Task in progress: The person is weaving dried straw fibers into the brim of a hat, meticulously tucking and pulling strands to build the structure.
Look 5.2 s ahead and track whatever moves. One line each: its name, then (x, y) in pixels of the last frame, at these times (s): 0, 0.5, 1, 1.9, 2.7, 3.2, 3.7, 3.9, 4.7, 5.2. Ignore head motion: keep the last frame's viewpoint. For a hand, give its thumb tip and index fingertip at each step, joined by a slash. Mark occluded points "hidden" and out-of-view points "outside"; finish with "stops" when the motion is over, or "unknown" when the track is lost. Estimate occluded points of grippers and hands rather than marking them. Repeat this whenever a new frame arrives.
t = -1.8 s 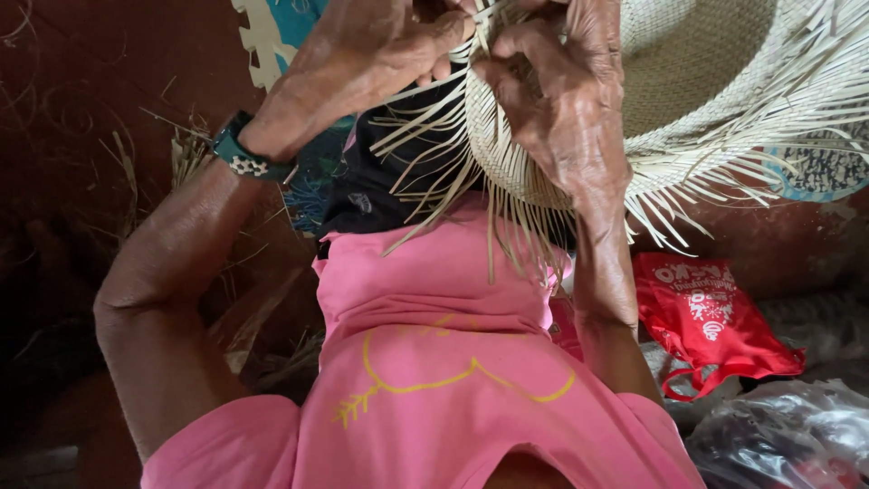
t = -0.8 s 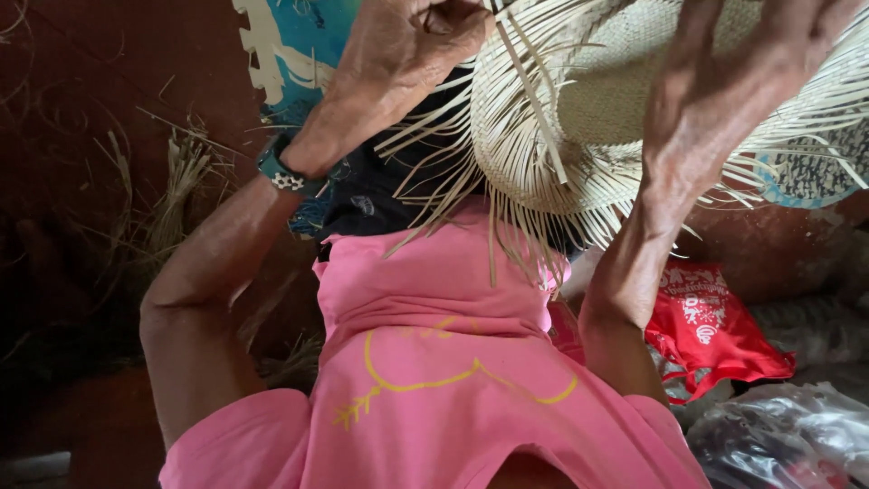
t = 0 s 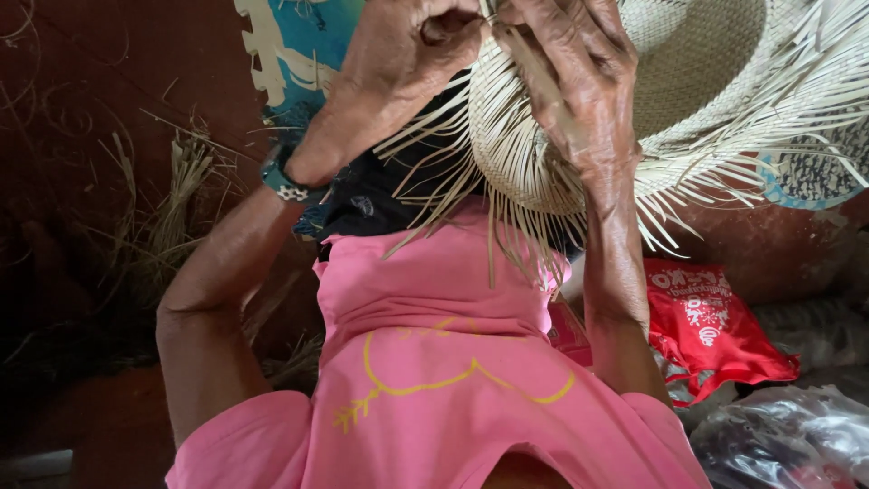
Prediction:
partly woven straw hat: (672, 57) (667, 63) (690, 66) (722, 31) (703, 55) (714, 9) (705, 14) (722, 17) (730, 24) (734, 18)
left hand: (486, 38)/(472, 39) (475, 40)/(486, 38) (490, 34)/(497, 20) (507, 37)/(497, 39) (497, 44)/(515, 11) (499, 19)/(470, 72) (490, 80)/(482, 80) (516, 86)/(511, 76) (541, 65)/(554, 37) (543, 50)/(556, 13)
right hand: (496, 35)/outside (496, 28)/(492, 28) (496, 12)/(512, 1) outside (526, 3)/outside (520, 68)/(520, 22) (491, 58)/(478, 50) (500, 43)/(504, 58) (547, 43)/(538, 51) outside/(580, 5)

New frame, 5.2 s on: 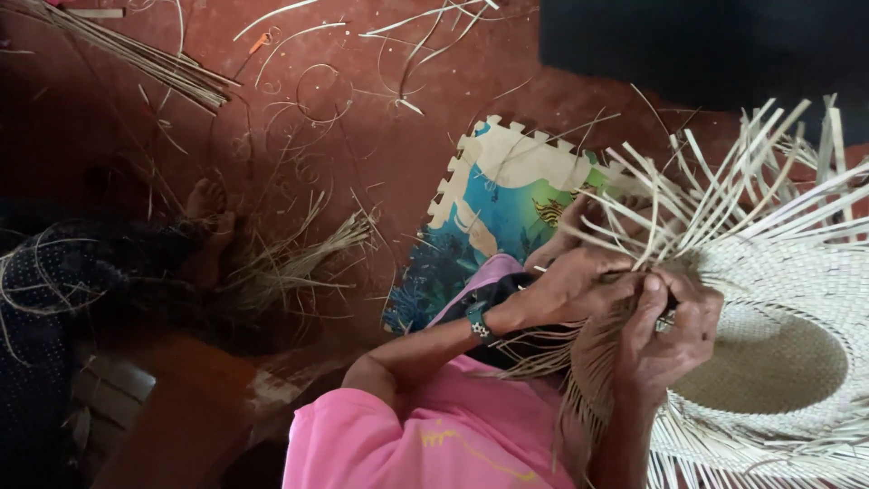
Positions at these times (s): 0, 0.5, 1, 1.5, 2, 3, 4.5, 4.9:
left hand: (631, 289)/(648, 275) (633, 276)/(638, 257) (645, 276)/(637, 257) (633, 273)/(621, 260) (638, 263)/(611, 264) (600, 263)/(594, 257) (615, 281)/(603, 272) (609, 268)/(618, 260)
right hand: (662, 274)/(664, 279) (650, 270)/(648, 259) (647, 274)/(646, 253) (645, 277)/(644, 268) (651, 280)/(654, 267) (644, 273)/(626, 259) (622, 290)/(622, 281) (604, 288)/(620, 295)

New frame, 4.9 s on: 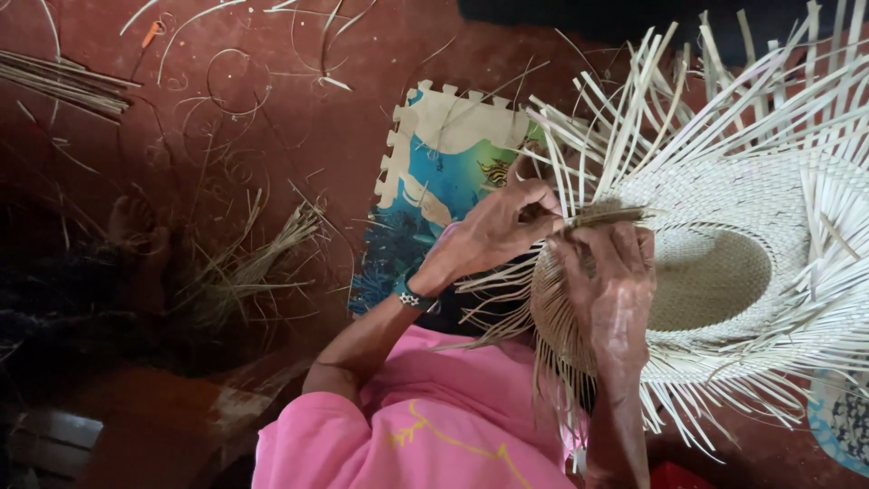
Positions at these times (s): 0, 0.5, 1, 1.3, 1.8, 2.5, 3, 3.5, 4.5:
partly woven straw hat: (693, 266) (698, 257) (684, 247) (699, 250) (691, 258) (694, 251) stops
left hand: (553, 215)/(560, 205) (557, 215)/(562, 204) (564, 204)/(555, 205) (572, 214)/(564, 205) (556, 220)/(562, 210) (567, 205)/(566, 207) (558, 211)/(559, 204) (568, 207)/(564, 207) (564, 214)/(578, 198)
right hand: (554, 236)/(572, 239) (578, 213)/(582, 219) (669, 202)/(675, 204) (583, 214)/(579, 197) (574, 209)/(575, 185) (579, 200)/(573, 200) (573, 199)/(578, 194) (573, 212)/(582, 204) (580, 201)/(578, 185)

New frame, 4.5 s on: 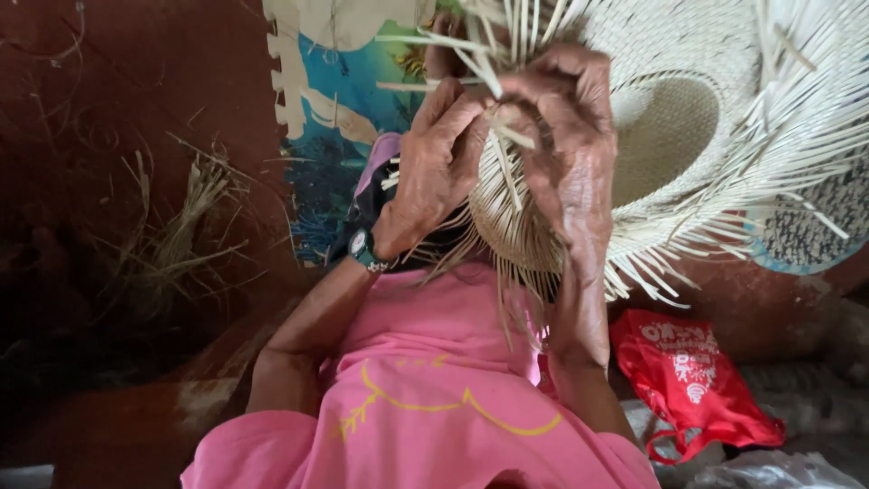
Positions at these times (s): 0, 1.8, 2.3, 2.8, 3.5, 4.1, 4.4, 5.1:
partly woven straw hat: (646, 133) (664, 137) (652, 145) (648, 148) (646, 139) (633, 140) (646, 141) (649, 140)
left hand: (489, 122)/(500, 98) (506, 130)/(509, 114) (508, 108)/(476, 128) (501, 117)/(494, 105) (475, 122)/(483, 112) (490, 118)/(480, 122) (489, 111)/(487, 105) (490, 120)/(491, 106)
right hand: (503, 101)/(496, 80) (603, 143)/(547, 124) (477, 174)/(497, 157) (494, 161)/(501, 155) (520, 112)/(517, 117) (607, 127)/(635, 96) (503, 98)/(504, 80) (500, 98)/(508, 85)

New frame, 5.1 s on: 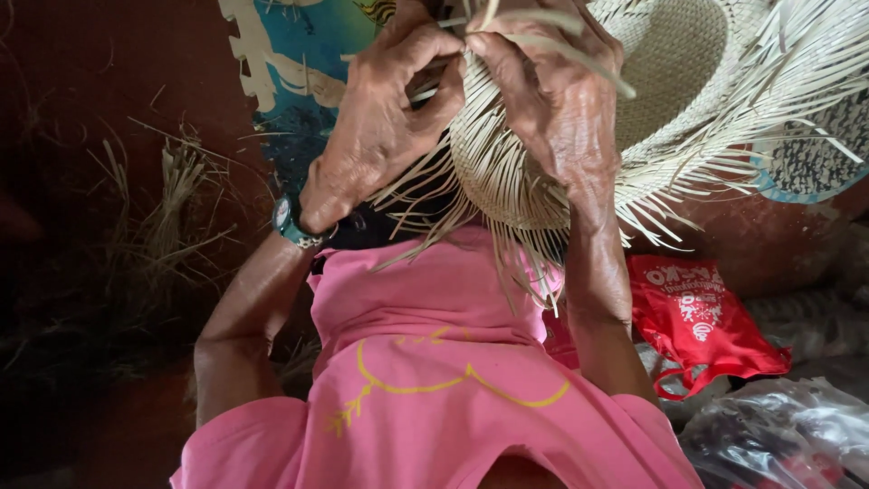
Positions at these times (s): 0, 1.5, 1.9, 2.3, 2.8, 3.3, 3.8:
left hand: (460, 73)/(459, 56) (460, 75)/(472, 54) (477, 60)/(468, 70) (473, 66)/(474, 51) (476, 60)/(474, 51) (477, 76)/(468, 54) (478, 51)/(467, 56)
right hand: (468, 44)/(476, 27) (480, 45)/(484, 46) (477, 73)/(483, 59) (486, 42)/(495, 38) (499, 79)/(492, 59) (486, 68)/(474, 36) (474, 163)/(479, 150)

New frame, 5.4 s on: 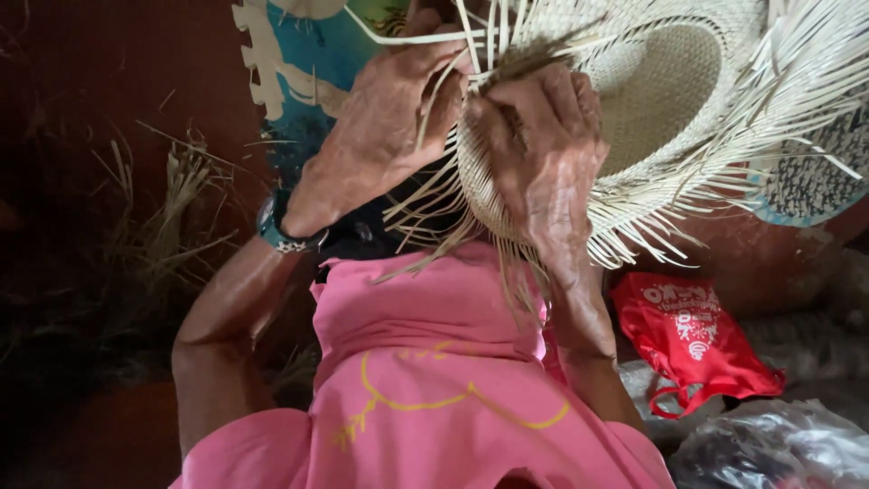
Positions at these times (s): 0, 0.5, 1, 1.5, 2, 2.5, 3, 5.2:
partly woven straw hat: (641, 98) (643, 96) (647, 107) (645, 105) (649, 108) (661, 102) (645, 107) (645, 107)
left hand: (463, 81)/(467, 68) (474, 90)/(473, 60) (484, 100)/(487, 49) (462, 77)/(471, 73) (484, 83)/(486, 87) (484, 82)/(487, 66) (495, 79)/(486, 83) (499, 74)/(483, 80)
right hand: (476, 97)/(492, 101) (514, 63)/(517, 63) (496, 87)/(483, 63) (494, 70)/(496, 71) (496, 82)/(493, 80) (500, 53)/(508, 39) (494, 89)/(488, 90) (622, 172)/(638, 200)

